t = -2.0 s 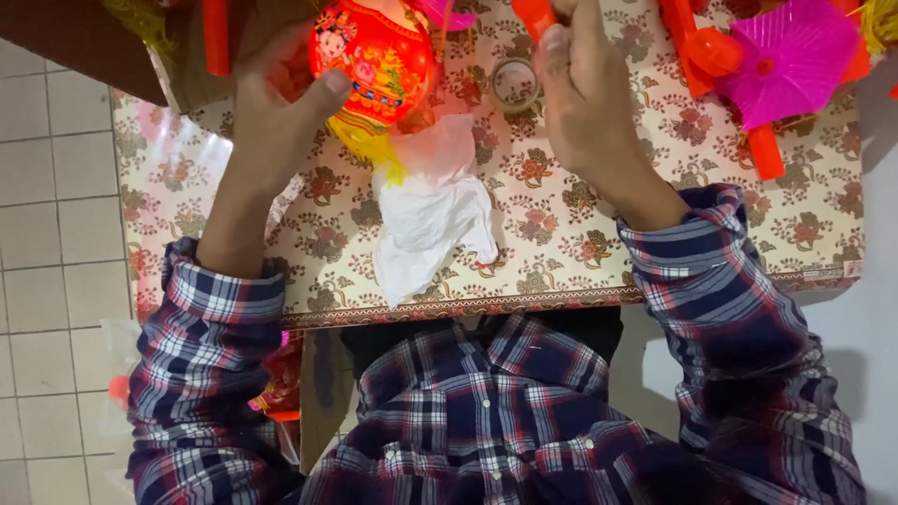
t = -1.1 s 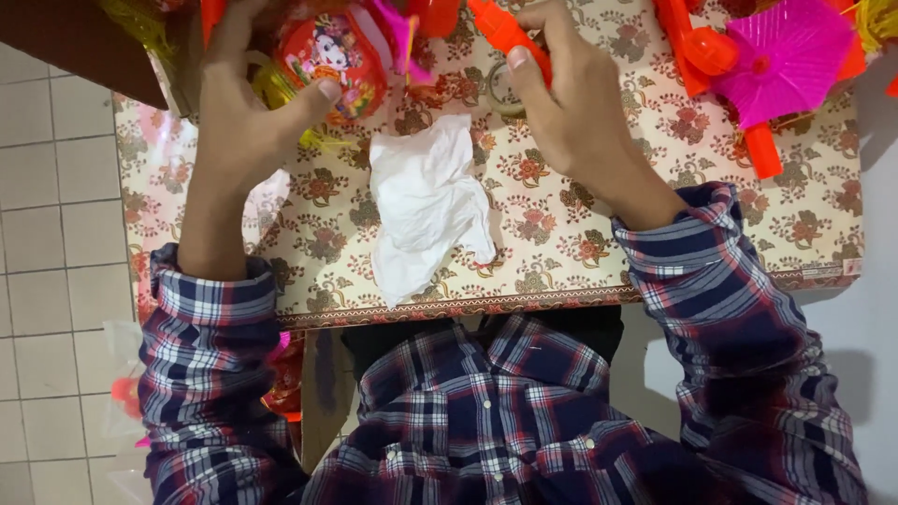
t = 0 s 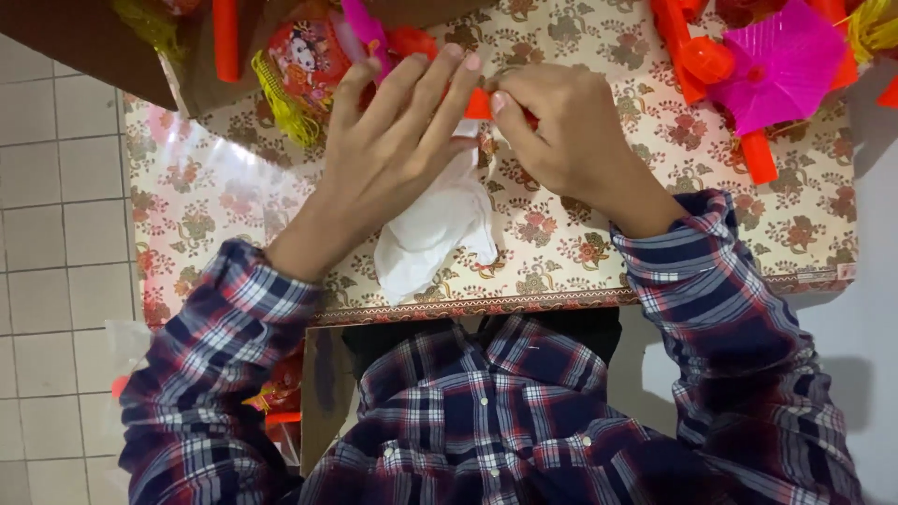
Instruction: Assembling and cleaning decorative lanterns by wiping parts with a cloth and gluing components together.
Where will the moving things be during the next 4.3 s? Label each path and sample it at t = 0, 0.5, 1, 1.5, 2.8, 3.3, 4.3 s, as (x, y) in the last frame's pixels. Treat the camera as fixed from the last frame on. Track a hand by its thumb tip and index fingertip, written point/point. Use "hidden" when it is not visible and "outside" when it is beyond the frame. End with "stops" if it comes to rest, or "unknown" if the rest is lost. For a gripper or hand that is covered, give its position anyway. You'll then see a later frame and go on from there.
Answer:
left hand: (476, 126)/(470, 63) (454, 88)/(457, 75) (448, 69)/(447, 74) (447, 73)/(445, 78) (442, 82)/(443, 83) (447, 87)/(450, 85) (472, 119)/(441, 93)
right hand: (498, 93)/(517, 127) (473, 110)/(480, 89) (472, 113)/(479, 88) (487, 98)/(477, 85) (469, 106)/(476, 88) (479, 109)/(479, 86) (463, 119)/(474, 95)

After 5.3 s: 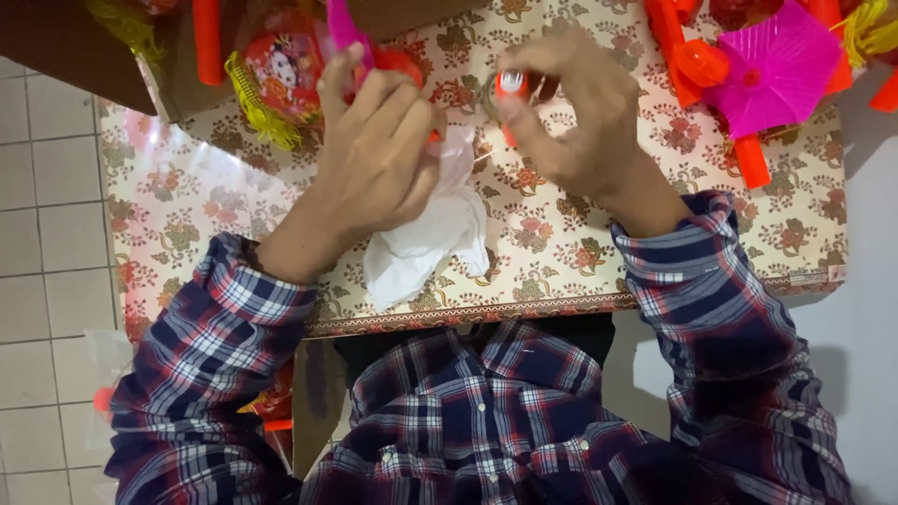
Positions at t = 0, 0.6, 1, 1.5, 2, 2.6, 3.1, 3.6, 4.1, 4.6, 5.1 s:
orange plastic tube handle: (511, 109) (467, 121) (460, 127) (465, 130) (477, 81) (430, 36) (465, 51) (591, 62) (498, 130) (501, 116) (493, 135)
pair of blue and white batteries: (512, 81) (558, 43) (512, 103) (508, 100) (505, 97) (504, 98) (499, 89) stops
left hand: (425, 142)/(422, 136) (475, 136)/(436, 129) (474, 141)/(433, 128) (481, 186)/(456, 98) (436, 102)/(421, 86) (386, 90)/(371, 55) (401, 98)/(389, 67) (459, 136)/(413, 110) (459, 157)/(434, 110) (457, 137)/(451, 97) (465, 138)/(460, 121)
right hand: (504, 85)/(507, 71) (565, 19)/(582, 12) (498, 116)/(498, 87) (507, 78)/(484, 85) (543, 26)/(500, 53) (543, 88)/(513, 78) (498, 117)/(528, 93) (638, 36)/(567, 49) (479, 150)/(462, 106) (471, 123)/(472, 87) (493, 132)/(470, 115)

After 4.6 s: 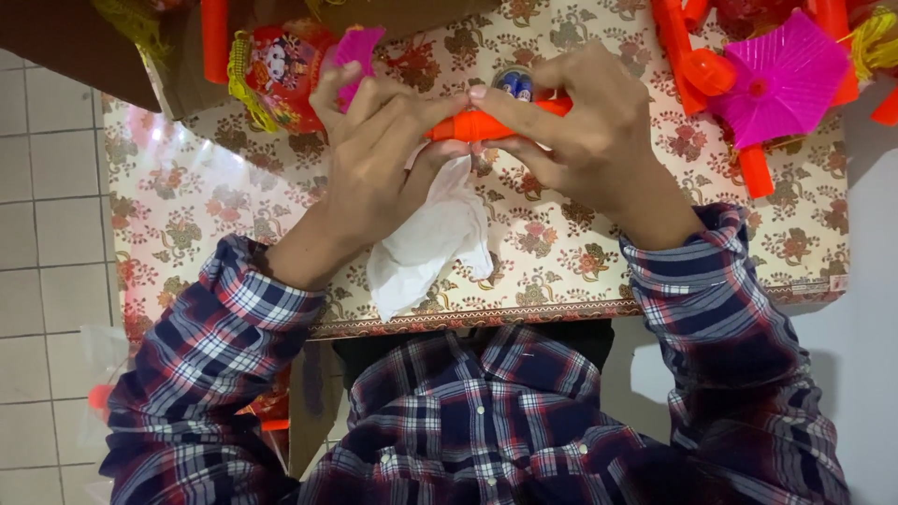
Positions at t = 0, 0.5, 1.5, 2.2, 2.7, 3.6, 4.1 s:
red lantern with pink roof and yellow tassel: (289, 73) (289, 73) (289, 73) (289, 73) (289, 73) (298, 87) (310, 77)
orange plastic tube handle: (511, 121) (502, 139) (511, 106) (509, 90) (509, 106) (558, 42) (537, 55)
left hand: (467, 141)/(461, 101) (474, 142)/(469, 125) (451, 119)/(438, 98) (447, 120)/(432, 88) (457, 123)/(442, 96) (336, 60)/outside (356, 125)/(322, 26)
right hand: (479, 127)/(482, 92) (502, 137)/(478, 119) (530, 105)/(519, 93) (567, 68)/(542, 39) (565, 57)/(559, 122) (561, 27)/(561, 20) (545, 46)/(553, 44)

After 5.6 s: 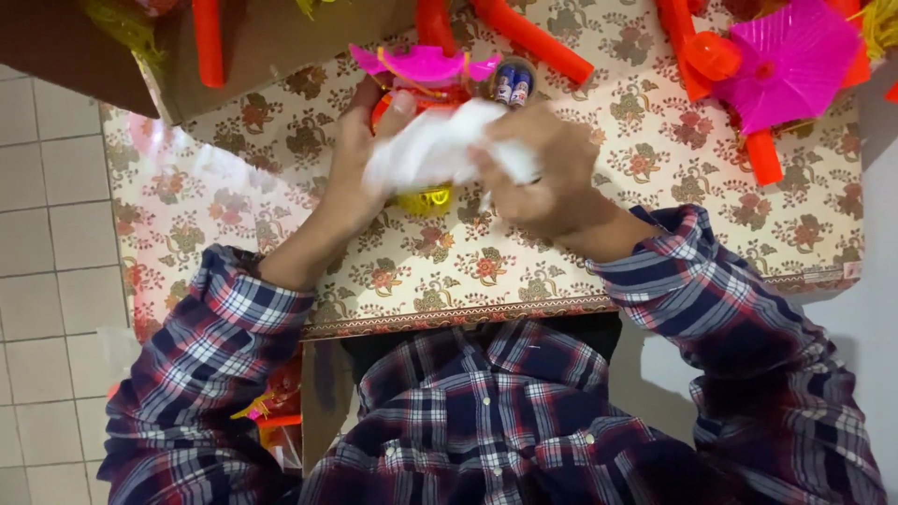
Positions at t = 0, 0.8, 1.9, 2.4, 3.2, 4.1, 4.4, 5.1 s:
red lantern with pink roof and yellow tassel: (418, 118) (422, 113) (422, 126) (421, 113) (411, 106) (409, 128) (393, 125) (420, 143)
white wiping cloth: (443, 146) (421, 154) (446, 146) (437, 125) (435, 150) (457, 137) (426, 158) (524, 137)
left hand: (406, 103)/(426, 151) (402, 109)/(429, 112) (405, 123)/(373, 82) (368, 94)/(408, 138) (349, 71)/(447, 106) (367, 81)/(421, 96) (347, 101)/(437, 103) (362, 104)/(414, 68)
right hand: (478, 151)/(496, 133) (445, 169)/(440, 147) (478, 136)/(474, 122) (463, 134)/(469, 115) (455, 157)/(456, 139) (463, 143)/(466, 122) (447, 180)/(454, 160) (520, 151)/(531, 147)

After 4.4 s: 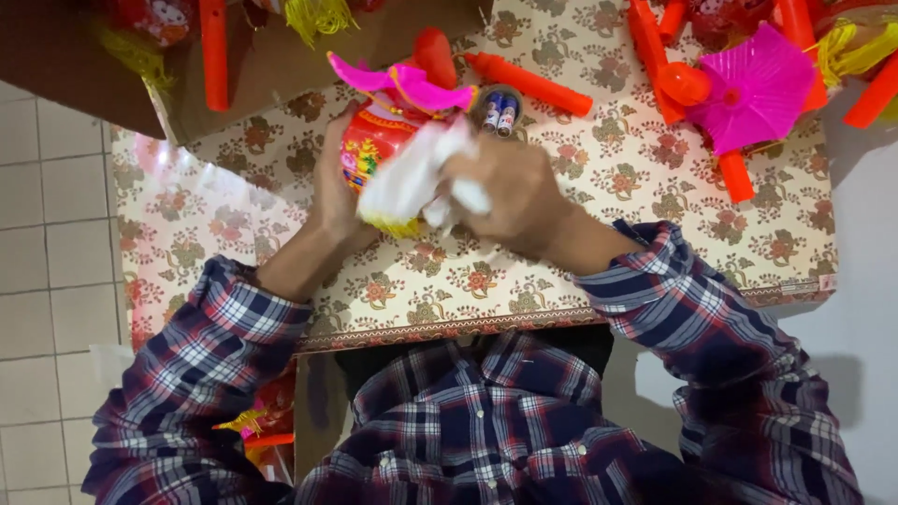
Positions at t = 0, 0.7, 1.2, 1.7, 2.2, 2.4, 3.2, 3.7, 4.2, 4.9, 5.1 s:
red lantern with pink roof and yellow tassel: (387, 146) (413, 163) (396, 158) (389, 149) (383, 146) (396, 154) (403, 164) (413, 162) (386, 140) (385, 146) (377, 144)
white wiping cloth: (418, 177) (507, 158) (460, 146) (505, 132) (510, 167) (456, 146) (474, 157) (632, 101) (486, 129) (651, 83) (655, 88)
left hand: (344, 124)/(430, 126) (359, 128)/(407, 94) (396, 163)/(375, 110) (419, 165)/(375, 113) (420, 156)/(371, 113) (445, 179)/(394, 127) (459, 173)/(410, 138) (477, 201)/(427, 146) (432, 144)/(406, 141) (451, 192)/(395, 132) (432, 196)/(379, 116)
right hand: (438, 198)/(446, 179) (506, 171)/(516, 167) (481, 155)/(478, 149) (496, 167)/(501, 136) (551, 175)/(526, 168) (468, 164)/(487, 137) (457, 171)/(475, 154) (601, 125)/(622, 99) (492, 144)/(508, 130) (590, 84)/(642, 51) (598, 76)/(670, 32)

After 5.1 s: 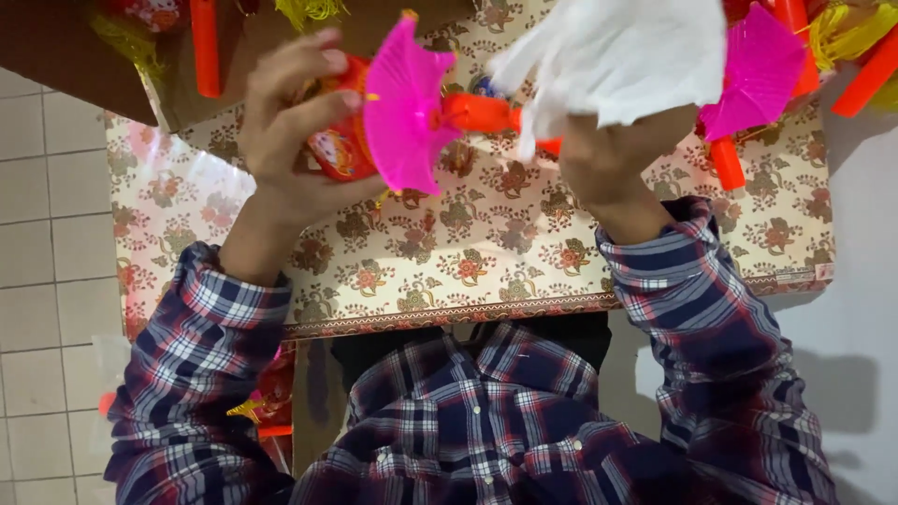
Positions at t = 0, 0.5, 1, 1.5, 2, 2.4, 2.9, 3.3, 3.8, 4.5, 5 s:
red lantern with pink roof and yellow tassel: (354, 123) (385, 150) (371, 141) (369, 156) (370, 154) (402, 140) (407, 137) (344, 122) (320, 134) (378, 62) outside
orange plastic tube handle: (525, 126) (525, 126) (525, 126) (525, 126) (525, 126) (525, 126) (525, 126) (525, 126) (488, 73) (454, 57) outside
white wiping cloth: (626, 62) (509, 73) (553, 76) (464, 124) (463, 129) (451, 182) (425, 198) (387, 223) (411, 204) stops
left hand: (412, 178)/(354, 95) (433, 198)/(400, 133) (380, 125)/(382, 86) (348, 91)/(377, 94) (347, 91)/(371, 97) (343, 102)/(370, 122) (334, 104)/(330, 85) (262, 73)/(280, 7) (240, 113)/(278, 76) (355, 103)/(313, 28) (458, 23)/outside
right hand: (573, 54)/(641, 6) (488, 99)/(497, 57) (554, 78)/(566, 67) (462, 158)/(468, 110) (445, 158)/(457, 108) (426, 221)/(424, 189) (419, 202)/(433, 199) (412, 221)/(405, 205) (475, 76)/(493, 15) (457, 85)/(448, 3) (517, 14)/outside

